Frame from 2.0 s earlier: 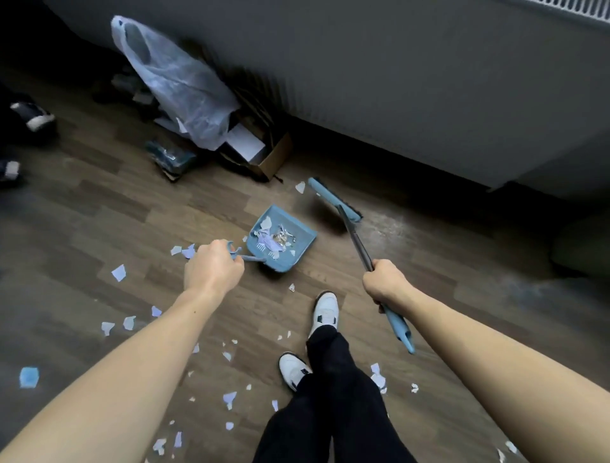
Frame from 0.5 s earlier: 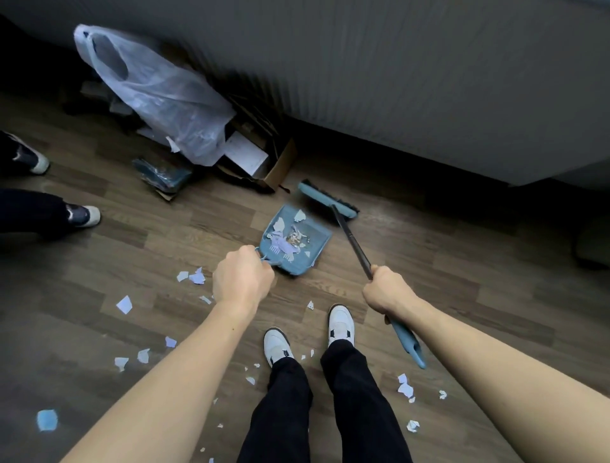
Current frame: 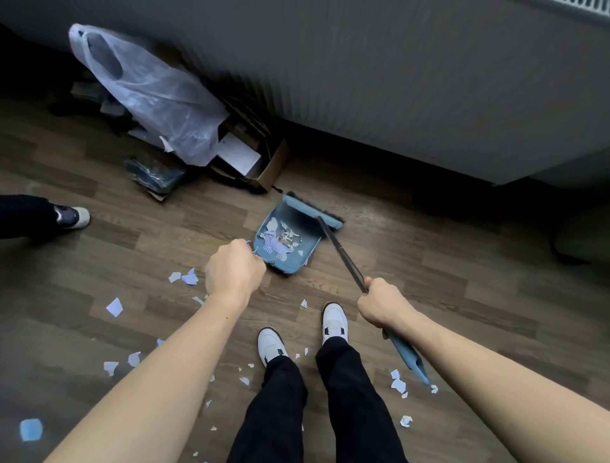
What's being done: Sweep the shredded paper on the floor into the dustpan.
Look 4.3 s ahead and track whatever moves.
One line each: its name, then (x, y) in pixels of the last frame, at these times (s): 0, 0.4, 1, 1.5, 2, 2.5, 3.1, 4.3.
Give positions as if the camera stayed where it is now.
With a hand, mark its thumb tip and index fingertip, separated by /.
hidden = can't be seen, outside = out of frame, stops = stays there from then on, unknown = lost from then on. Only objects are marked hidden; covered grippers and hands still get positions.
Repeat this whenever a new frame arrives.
blue long-handled dustpan: (286, 239) (272, 253) (245, 323) (256, 350) (242, 353) (238, 358) (206, 386) (164, 381)
blue broom with metal handle: (341, 251) (330, 281) (350, 305) (350, 318) (300, 351) (299, 353) (285, 375) (231, 372)
left hand: (247, 255)/(246, 257) (237, 268)/(235, 269) (186, 345)/(184, 355) (207, 374)/(204, 375) (203, 366)/(200, 369) (195, 370)/(192, 379) (147, 408)/(144, 409) (120, 399)/(118, 406)
right hand: (374, 297)/(363, 286) (364, 324)/(353, 316) (367, 350)/(363, 344) (366, 363)/(361, 354) (325, 394)/(321, 386) (322, 401)/(316, 395) (312, 421)/(304, 418) (260, 413)/(258, 409)

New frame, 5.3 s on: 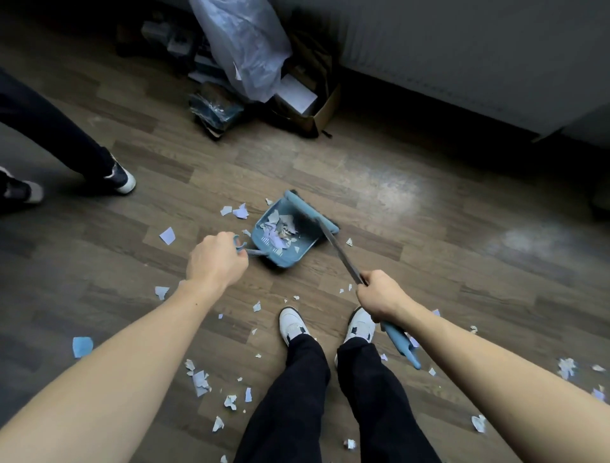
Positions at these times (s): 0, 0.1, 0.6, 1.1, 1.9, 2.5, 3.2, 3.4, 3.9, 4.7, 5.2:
blue long-handled dustpan: (285, 234) (291, 240) (338, 284) (345, 289) (341, 316) (309, 374) (307, 384) (307, 387) (297, 393) (288, 397) (286, 401)
blue broom with metal handle: (340, 252) (355, 246) (415, 267) (386, 306) (417, 313) (388, 362) (359, 394) (360, 383) (354, 360) (336, 391) (339, 393)
left hand: (237, 249)/(235, 254) (243, 257)/(242, 263) (298, 292)/(293, 293) (310, 293)/(304, 293) (289, 331)/(286, 326) (261, 393)/(259, 385) (265, 393)/(261, 384) (266, 395)/(261, 386) (245, 407)/(243, 401) stops
right hand: (370, 288)/(358, 292) (379, 287)/(369, 288) (433, 307)/(423, 305) (414, 344)/(406, 351) (437, 361)/(424, 362) (402, 411)/(392, 406) (384, 449)/(369, 446) (377, 434)/(366, 432) (370, 406)/(362, 398) (358, 435)/(351, 443) (365, 438)/(359, 451)

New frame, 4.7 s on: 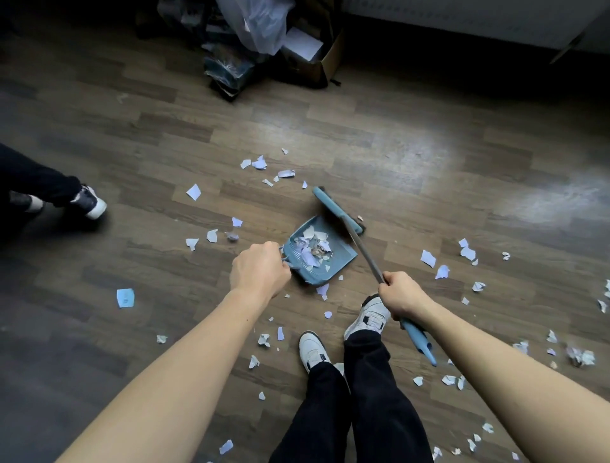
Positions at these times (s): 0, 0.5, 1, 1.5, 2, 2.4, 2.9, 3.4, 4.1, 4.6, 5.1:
blue long-handled dustpan: (317, 251) (316, 253) (315, 252) (313, 252) (294, 233) (260, 189) (222, 175) (210, 173) (222, 174) (219, 176) (209, 178)
blue broom with metal handle: (363, 250) (366, 242) (368, 250) (357, 248) (358, 215) (345, 168) (310, 155) (287, 178) (288, 180) (284, 184) (272, 195)
left hand: (279, 258)/(275, 258) (280, 259)/(275, 256) (279, 258)/(275, 255) (275, 257)/(274, 256) (242, 246)/(240, 247) (206, 204)/(205, 206) (181, 187)/(182, 190) (183, 182)/(184, 184) (183, 184)/(180, 187) (180, 185)/(180, 189) (178, 188)/(178, 192)
right hand: (389, 288)/(382, 293) (396, 280)/(391, 288) (405, 282)/(399, 288) (387, 284)/(381, 291) (386, 255)/(377, 261) (372, 205)/(364, 210) (327, 187)/(329, 191) (312, 204)/(312, 209) (316, 205)/(312, 210) (319, 209)/(314, 214) (304, 213)/(300, 222)

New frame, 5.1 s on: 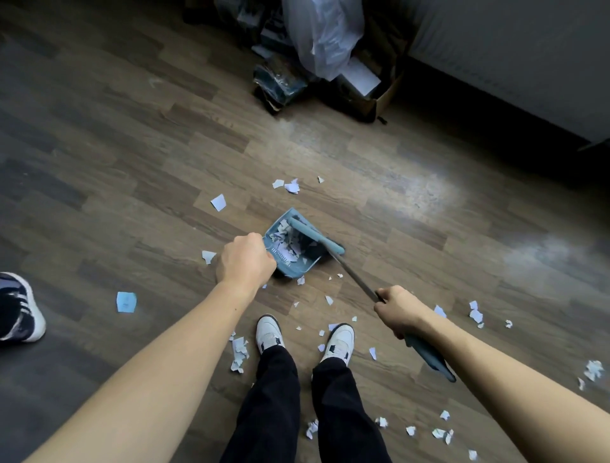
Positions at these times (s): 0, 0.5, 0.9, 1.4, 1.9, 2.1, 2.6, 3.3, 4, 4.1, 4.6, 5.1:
blue long-handled dustpan: (293, 245) (271, 225) (265, 195) (267, 182) (267, 185) (264, 189) (259, 190) (257, 185) (258, 195) (256, 198) (162, 232) (86, 250)
blue broom with metal handle: (352, 273) (351, 208) (350, 163) (320, 171) (314, 172) (307, 173) (301, 162) (299, 180) (299, 206) (299, 205) (214, 204) (156, 221)
left hand: (260, 251)/(258, 254) (232, 235)/(231, 232) (227, 208)/(226, 209) (228, 198)/(225, 202) (228, 200)/(225, 206) (225, 201)/(223, 205) (222, 203)/(219, 207) (219, 200)/(217, 205) (216, 207)/(214, 212) (215, 210)/(214, 213) (109, 251)/(111, 241) (22, 265)/(29, 257)
right hand: (387, 305)/(379, 309) (381, 249)/(375, 254) (372, 192)/(369, 198) (345, 198)/(343, 204) (349, 195)/(341, 202) (336, 202)/(332, 209) (332, 191)/(327, 198) (331, 195)/(329, 204) (328, 225)/(322, 232) (330, 227)/(325, 235) (245, 243)/(239, 253) (181, 258)/(172, 265)

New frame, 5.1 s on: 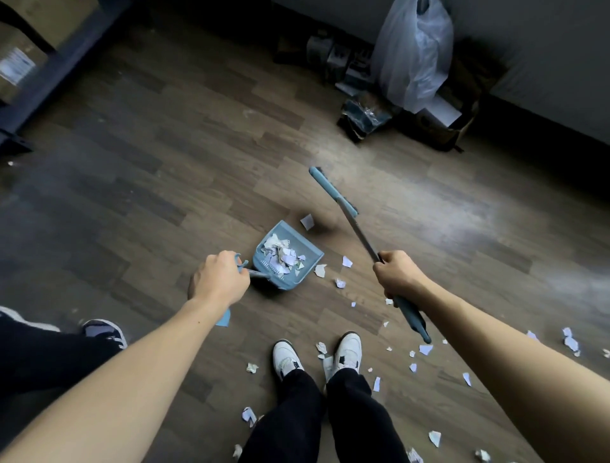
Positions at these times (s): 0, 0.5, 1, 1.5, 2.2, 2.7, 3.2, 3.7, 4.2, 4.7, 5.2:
blue long-handled dustpan: (286, 256) (280, 241) (282, 236) (281, 245) (301, 274) (328, 331) (326, 354) (317, 356) (309, 361) (276, 366) (257, 362)
blue broom with metal handle: (358, 231) (340, 212) (323, 242) (320, 255) (391, 267) (410, 298) (387, 328) (371, 350) (354, 361) (340, 326) (324, 327)
left hand: (240, 267)/(237, 261) (242, 247)/(240, 247) (243, 239)/(241, 243) (244, 251)/(242, 255) (251, 292)/(250, 288) (283, 347)/(282, 340) (285, 371)/(281, 366) (280, 367)/(275, 366) (273, 373)/(270, 372) (225, 389)/(224, 376) (214, 381)/(212, 378)
right hand: (383, 265)/(376, 272) (359, 241)/(353, 244) (354, 263)/(347, 270) (347, 280)/(340, 285) (412, 310)/(402, 308) (430, 335)/(420, 332) (414, 368)/(405, 367) (408, 390)/(396, 388) (391, 401)/(379, 396) (365, 365)/(357, 363) (342, 365)/(344, 360)

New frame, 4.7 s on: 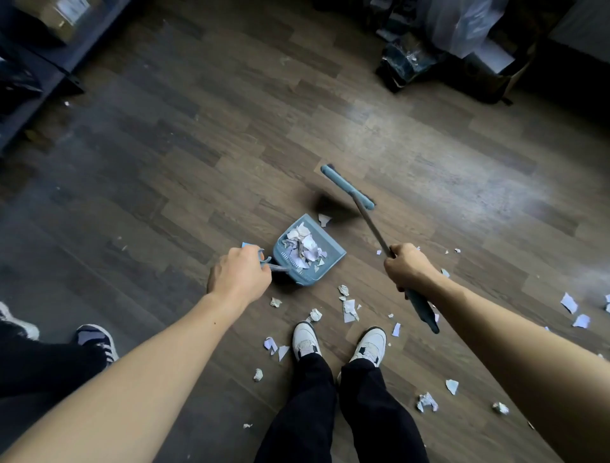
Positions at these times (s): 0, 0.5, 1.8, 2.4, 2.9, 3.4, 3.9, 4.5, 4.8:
blue long-handled dustpan: (308, 250) (290, 248) (288, 265) (206, 299) (122, 340) (122, 345) (129, 338) (133, 342) (140, 347)
blue broom with metal handle: (372, 225) (354, 235) (345, 244) (284, 264) (226, 302) (213, 300) (198, 327) (187, 347) (202, 330)
blue square paper piece: (249, 245) (249, 245) (249, 245) (249, 245) (249, 245) (249, 245) (239, 261) (227, 279) (221, 289)
left hand: (261, 261)/(259, 254) (250, 259)/(247, 259) (229, 286)/(230, 284) (135, 331)/(137, 325) (63, 362)/(64, 364) (69, 362)/(75, 354) (76, 354)/(80, 347) (81, 360)/(82, 361) (81, 367)/(80, 368)
right hand: (395, 261)/(386, 262) (371, 267)/(371, 268) (370, 281)/(362, 281) (307, 303)/(304, 304) (244, 333)/(245, 338) (228, 336)/(230, 336) (223, 352)/(220, 354) (212, 375)/(209, 384) (225, 372)/(222, 373)

